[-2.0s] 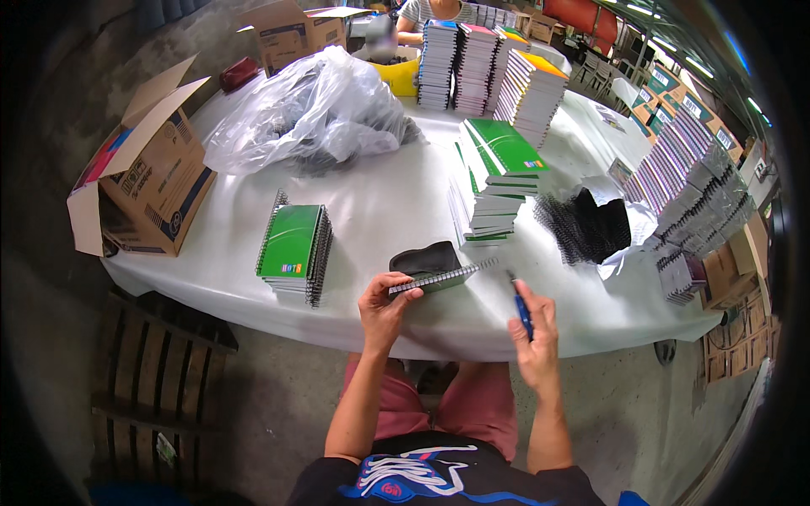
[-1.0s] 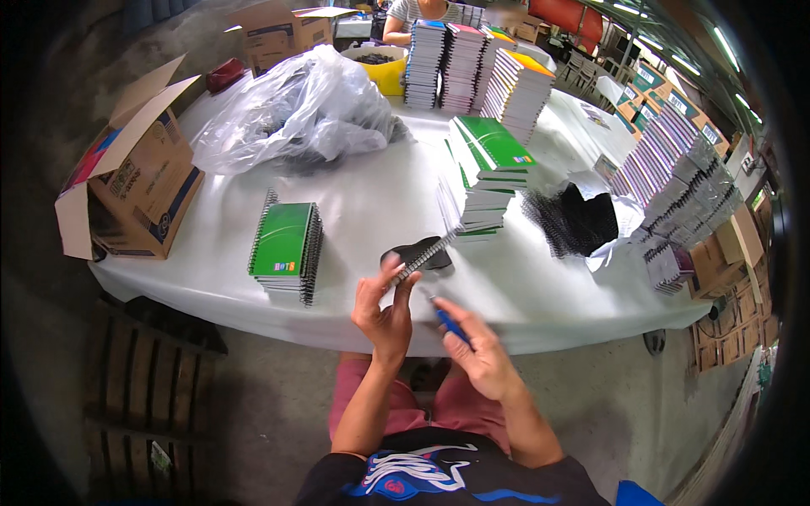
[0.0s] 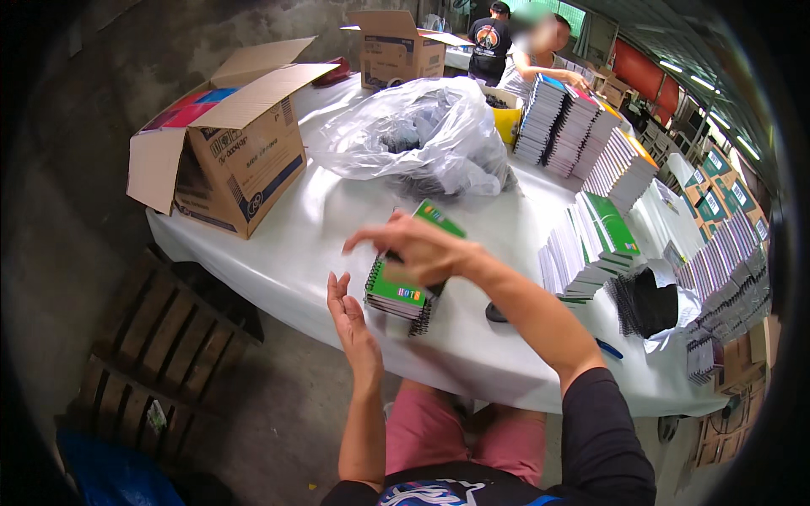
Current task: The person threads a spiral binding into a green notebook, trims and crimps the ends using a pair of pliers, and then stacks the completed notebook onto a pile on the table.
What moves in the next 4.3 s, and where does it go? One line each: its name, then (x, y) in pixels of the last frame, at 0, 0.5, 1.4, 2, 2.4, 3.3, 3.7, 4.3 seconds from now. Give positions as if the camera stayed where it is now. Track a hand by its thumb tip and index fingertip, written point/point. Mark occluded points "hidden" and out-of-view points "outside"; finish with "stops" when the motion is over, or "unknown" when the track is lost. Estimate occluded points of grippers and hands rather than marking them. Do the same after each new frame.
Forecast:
green spiral notebook: (428, 240) (403, 263) (414, 259) stops
green spiral notebook: (610, 224) (610, 224) (625, 212) (486, 333) (487, 342) (491, 349) (490, 348) (497, 346)
left hand: (344, 297)/(329, 273) (372, 269)/(372, 260) (513, 310)/(497, 280) (511, 354)/(504, 342) (526, 350)/(504, 336) (526, 357)/(508, 348) (529, 357)/(511, 349) (537, 357)/(520, 347)
right hand: (397, 253)/(365, 227) (413, 212)/(407, 216) (638, 223)/(641, 226) (597, 305)/(609, 287) (624, 294)/(625, 272) (571, 370)/(565, 362) (591, 438)/(583, 434) (569, 361)/(571, 346)

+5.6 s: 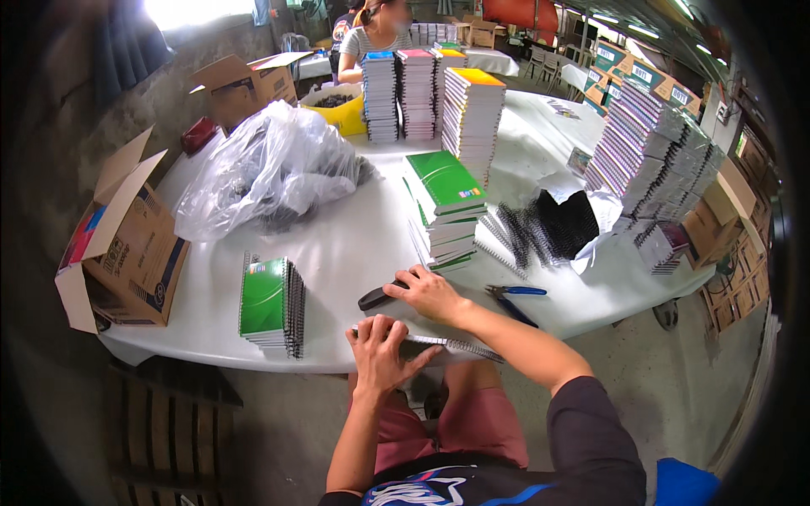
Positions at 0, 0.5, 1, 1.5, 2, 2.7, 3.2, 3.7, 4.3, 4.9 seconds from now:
black rubber sole pad: (386, 295) (471, 333) (461, 302) (450, 293) (450, 293) (450, 289) (455, 326) (441, 340) (420, 310) (380, 280)
black spiral binding coil: (466, 349) (479, 354) (477, 346) (474, 324) (471, 328) (461, 339) (447, 347) (443, 350) (429, 338) (418, 334)
left hand: (435, 349)/(401, 337) (434, 350)/(401, 334) (436, 342)/(403, 328) (435, 330)/(407, 322) (423, 329)/(405, 323) (435, 347)/(397, 325) (436, 350)/(396, 334) (431, 348)/(398, 328) (429, 345)/(376, 305) (383, 321)/(366, 316)
right hand: (408, 301)/(387, 286) (454, 334)/(445, 328) (460, 311)/(452, 301) (438, 324)/(443, 307) (423, 330)/(438, 329) (461, 313)/(447, 291) (460, 332)/(445, 326) (439, 330)/(425, 319) (430, 317)/(415, 308) (404, 298)/(392, 281)

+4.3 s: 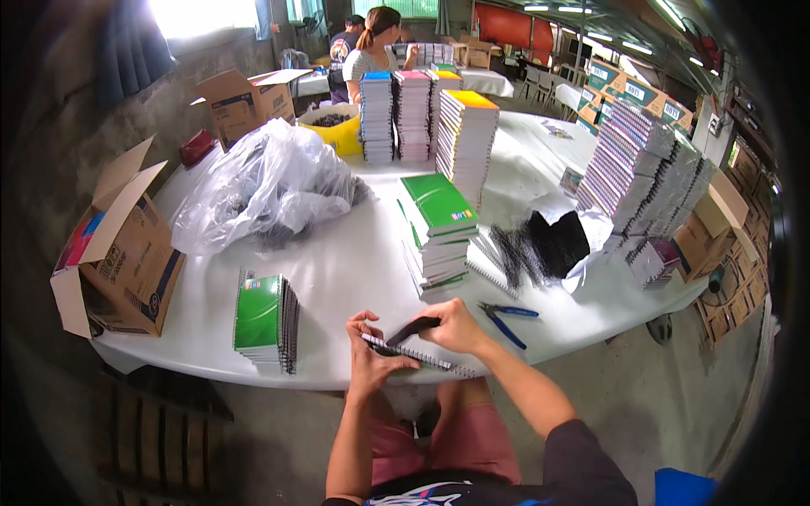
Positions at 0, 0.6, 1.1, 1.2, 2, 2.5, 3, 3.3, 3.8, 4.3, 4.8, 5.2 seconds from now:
green spiral notebook: (402, 357) (406, 359) (402, 364) (401, 360) (424, 336) (423, 332) (396, 329) (383, 334) (330, 327) (246, 300) (258, 309) (260, 312)
blue-handled pliers: (506, 319) (506, 319) (500, 321) (503, 320) (457, 364) (447, 371) (482, 334) (489, 326) stops
black rubber sole pad: (413, 329) (374, 299) (383, 314) stops
black spiral binding coil: (421, 357) (412, 354) (410, 353) (412, 344) (435, 324) (433, 323) (393, 311) (371, 316) (318, 304) (221, 297) (229, 307) (230, 308)
left hand: (422, 363)/(370, 323) (376, 339)/(359, 334) (370, 342)/(358, 338) (375, 342)/(362, 337) (416, 335)/(391, 316) (420, 342)/(387, 324) (349, 334)/(346, 320) (331, 348)/(324, 335) (300, 367)/(278, 355) (230, 346)/(221, 329) (240, 329)/(241, 316) (228, 339)/(242, 318)
right hand: (423, 336)/(408, 327) (397, 317)/(386, 300) (495, 336)/(497, 305) (499, 337)/(504, 308) (453, 370)/(455, 336) (448, 378)/(440, 353) (473, 347)/(478, 323) (443, 346)/(442, 313) (385, 294)/(382, 275) (280, 251)/(286, 245) (281, 258)/(280, 269) (274, 261)/(270, 275)

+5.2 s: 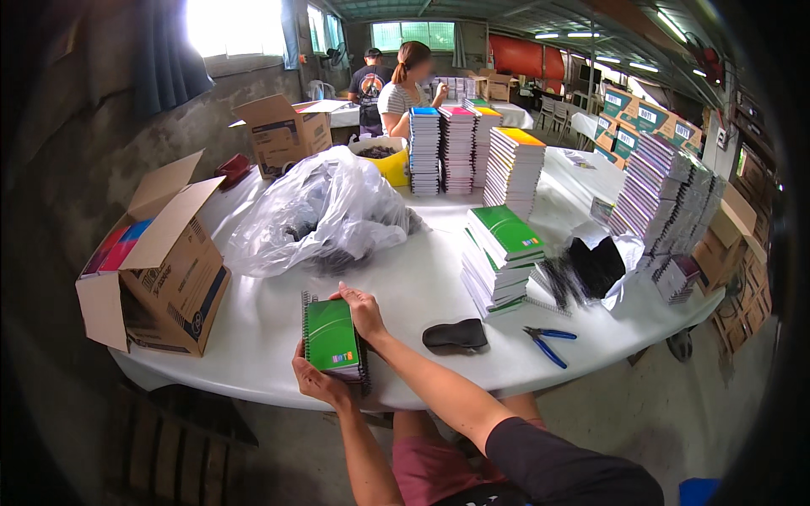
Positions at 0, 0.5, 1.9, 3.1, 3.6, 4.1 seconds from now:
green spiral notebook: (508, 229) (508, 229) (513, 212) (449, 369) (446, 371) (457, 367)
black spiral binding coil: hidden hidden hidden (544, 277) (561, 269) (527, 348)
left hand: (293, 361)/(303, 341) (297, 362)/(295, 342) (481, 324)/(458, 297) (487, 366)/(464, 358) (489, 367)/(469, 363) (495, 364)/(476, 358)
right hand: (339, 285)/(331, 299) (335, 297)/(334, 288) (526, 219)/(531, 213) (555, 283)/(552, 275) (565, 278)/(561, 256) (513, 358)/(511, 344)

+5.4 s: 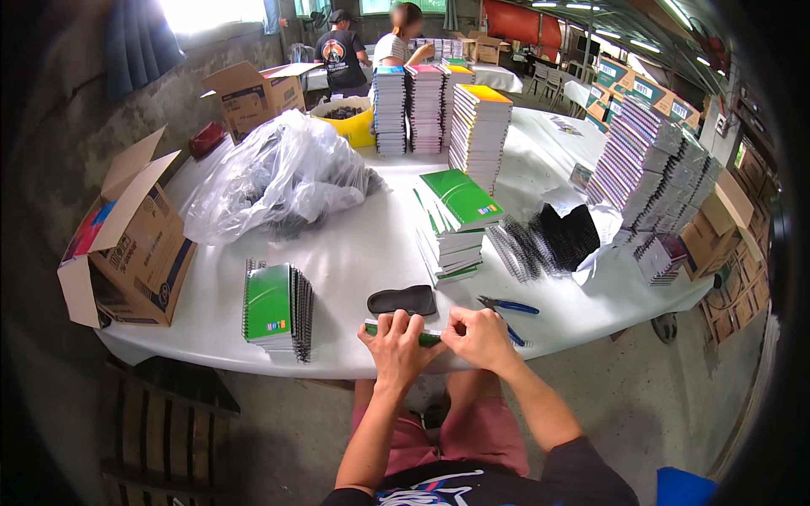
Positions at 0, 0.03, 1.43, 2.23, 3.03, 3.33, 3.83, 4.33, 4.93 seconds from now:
green spiral notebook: (405, 335) (405, 337) (417, 354) (416, 353) (418, 348) (433, 341) (446, 314) (453, 307) (438, 294)
blue-handled pliers: (508, 314) (508, 314) (508, 314) (508, 314) (508, 314) (507, 312) (502, 344) (494, 348) (468, 366)
black rubber sole pad: (401, 301) (401, 301) (453, 328) (414, 343) (402, 305) stops
black spiral binding coil: (481, 338) (477, 338) (460, 362) (436, 353) (428, 341) (444, 330) (462, 300) (463, 299) (452, 293)
left hand: (446, 341)/(418, 328) (446, 344)/(417, 329) (430, 359)/(400, 348) (433, 361)/(378, 326) (378, 341)/(363, 330) (402, 340)/(390, 331) (448, 316)/(435, 318) (451, 319)/(432, 325) (448, 320)/(430, 324)
right hand: (445, 329)/(452, 329) (446, 329)/(451, 329) (451, 340)/(442, 329) (423, 341)/(412, 329) (419, 318)/(414, 287) (488, 328)/(499, 299) (486, 357)/(491, 321) (476, 364)/(479, 330) (480, 356)/(454, 355)

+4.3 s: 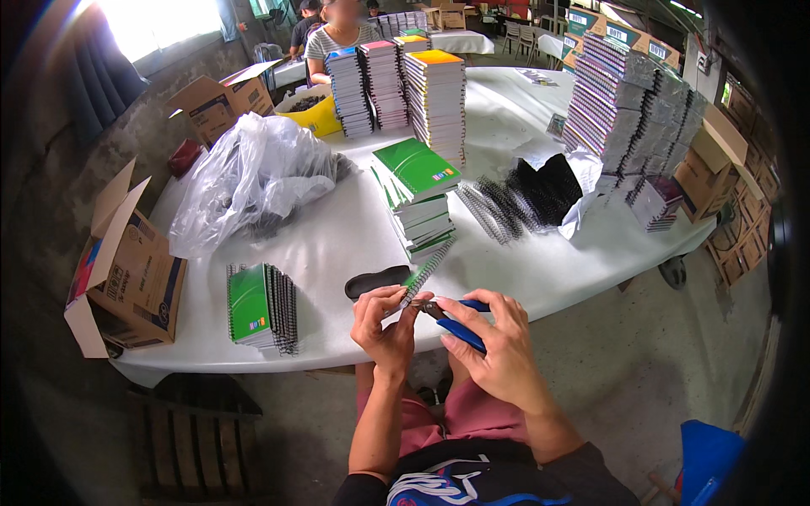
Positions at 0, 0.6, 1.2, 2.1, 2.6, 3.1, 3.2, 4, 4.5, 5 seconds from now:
green spiral notebook: (416, 282) (398, 270) (315, 318) (238, 279) (251, 302) stops
green unbound notebook: (416, 166) (416, 166) (416, 166) (416, 166) (416, 166) (416, 166) (416, 166) (416, 166) (426, 165) (405, 227)
blue-handled pliers: (457, 321) (439, 342) (498, 281) stops
black spiral binding coil: (427, 272) (413, 267) (309, 295) (265, 273) (276, 297) (278, 300) (278, 301) (270, 303) stops
left hand: (422, 294)/(402, 302) (418, 295)/(399, 302) (279, 339)/(267, 330) outside outside/(206, 505) (246, 326)/(231, 319) (242, 319)/(234, 310) (219, 344)/(203, 338) (422, 311)/(422, 307) (372, 251)/(371, 222)
right hand: (448, 339)/(445, 302) (453, 329)/(430, 330) (370, 306)/(392, 238) (252, 261)/(261, 224) (265, 295)/(274, 242) (266, 253)/(275, 238) (267, 253)/(269, 256) (326, 178)/(326, 148) (419, 167)/(440, 155) (411, 234)/(437, 195)

